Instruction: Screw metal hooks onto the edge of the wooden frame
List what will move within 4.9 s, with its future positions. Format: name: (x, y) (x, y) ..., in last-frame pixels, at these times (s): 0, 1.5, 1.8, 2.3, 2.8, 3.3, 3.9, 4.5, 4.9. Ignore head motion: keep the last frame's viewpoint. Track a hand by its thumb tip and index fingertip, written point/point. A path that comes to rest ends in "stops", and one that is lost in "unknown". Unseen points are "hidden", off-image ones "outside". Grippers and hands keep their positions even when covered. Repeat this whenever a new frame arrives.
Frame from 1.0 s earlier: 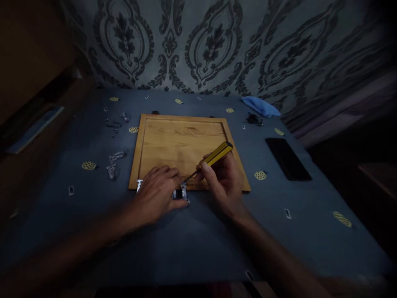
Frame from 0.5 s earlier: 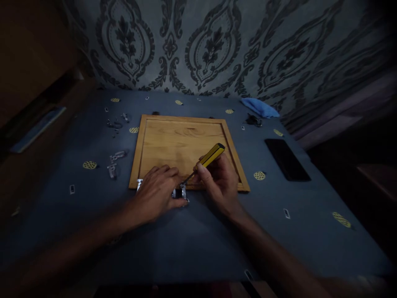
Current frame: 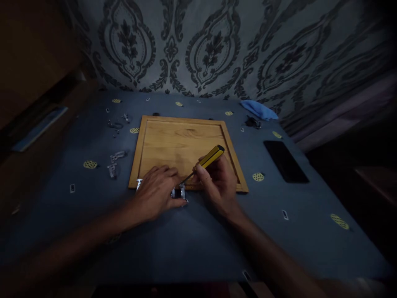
yellow and black screwdriver: (205, 162) (182, 153) (177, 156) stops
right hand: (196, 166)/(201, 169) (181, 157)/(174, 147) (178, 158)/(171, 151) (192, 193)/(182, 188) (190, 198)/(181, 193) (190, 198)/(183, 198) stops

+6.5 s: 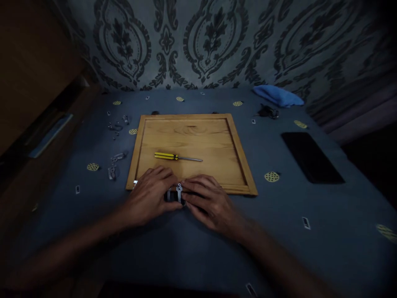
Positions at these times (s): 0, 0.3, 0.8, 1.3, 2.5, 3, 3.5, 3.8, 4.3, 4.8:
left hand: (181, 203)/(177, 189) (181, 205)/(175, 188) (183, 207)/(176, 188) (181, 203)/(177, 189) (180, 202)/(179, 188) (181, 202)/(178, 190) (181, 202)/(177, 190) (182, 202)/(177, 190) (178, 207)/(175, 188) (177, 210)/(182, 191)
right hand: (188, 201)/(179, 199) (187, 201)/(180, 199) (187, 200)/(178, 200) (186, 200)/(179, 200) (190, 194)/(177, 186) (190, 198)/(178, 192) (188, 199)/(175, 191) stops

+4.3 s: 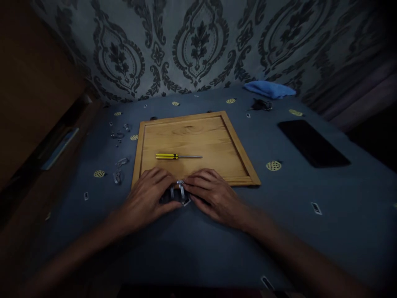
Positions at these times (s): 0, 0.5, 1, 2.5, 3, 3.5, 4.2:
left hand: (183, 204)/(178, 186) (182, 206)/(185, 187) (181, 201)/(185, 188) (183, 200)/(187, 187) (184, 200)/(186, 189) stops
right hand: (191, 194)/(179, 189) (191, 194)/(177, 189) (192, 193)/(177, 188) (194, 191)/(174, 183) (194, 191)/(175, 182) (194, 191)/(176, 185) (191, 163)/(177, 156)

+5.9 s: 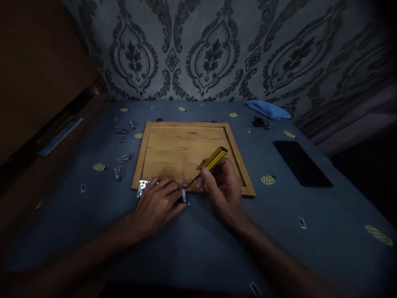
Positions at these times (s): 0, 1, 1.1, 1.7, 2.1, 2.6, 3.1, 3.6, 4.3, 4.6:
yellow and black screwdriver: (208, 165) (209, 166) (208, 166) (208, 167) (207, 166) (206, 165) (205, 165) (200, 162) (207, 158) (207, 157)
right hand: (202, 168)/(205, 168) (201, 170)/(204, 170) (201, 170)/(203, 171) (198, 173)/(201, 170) (198, 172)/(201, 169) (197, 170)/(200, 167) (196, 171)/(198, 167) (192, 167)/(192, 167) (197, 162)/(200, 158) (198, 161)/(202, 160)

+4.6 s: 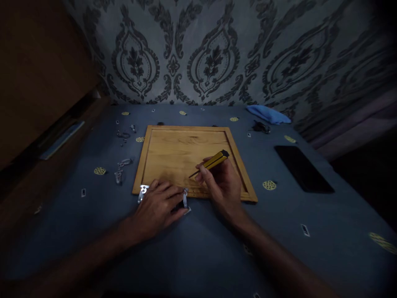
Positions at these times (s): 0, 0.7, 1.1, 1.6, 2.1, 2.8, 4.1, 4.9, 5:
yellow and black screwdriver: (209, 164) (196, 176) (218, 163) (219, 149) (225, 170) (212, 177) (198, 170) stops
right hand: (200, 167)/(204, 166) (190, 176)/(188, 173) (210, 162)/(208, 159) (214, 149)/(212, 147) (217, 167)/(219, 165) (204, 174)/(204, 175) (186, 171)/(191, 172) (192, 170)/(187, 164) (189, 172)/(187, 170)

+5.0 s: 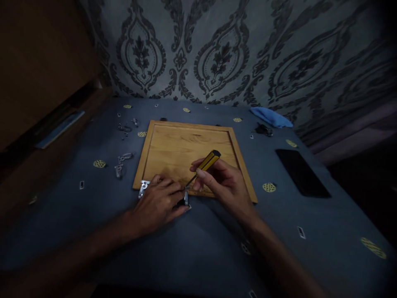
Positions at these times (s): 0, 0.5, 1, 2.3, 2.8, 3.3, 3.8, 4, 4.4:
yellow and black screwdriver: (203, 166) (203, 167) (213, 167) (202, 167) (216, 167) (209, 169) (198, 168) (199, 165) (200, 168)
right hand: (195, 169)/(192, 167) (195, 170)/(191, 166) (203, 165)/(205, 168) (197, 167)/(190, 163) (206, 164)/(208, 165) (198, 168)/(200, 169) (186, 171)/(192, 171) (191, 169)/(188, 163) (187, 174)/(194, 171)

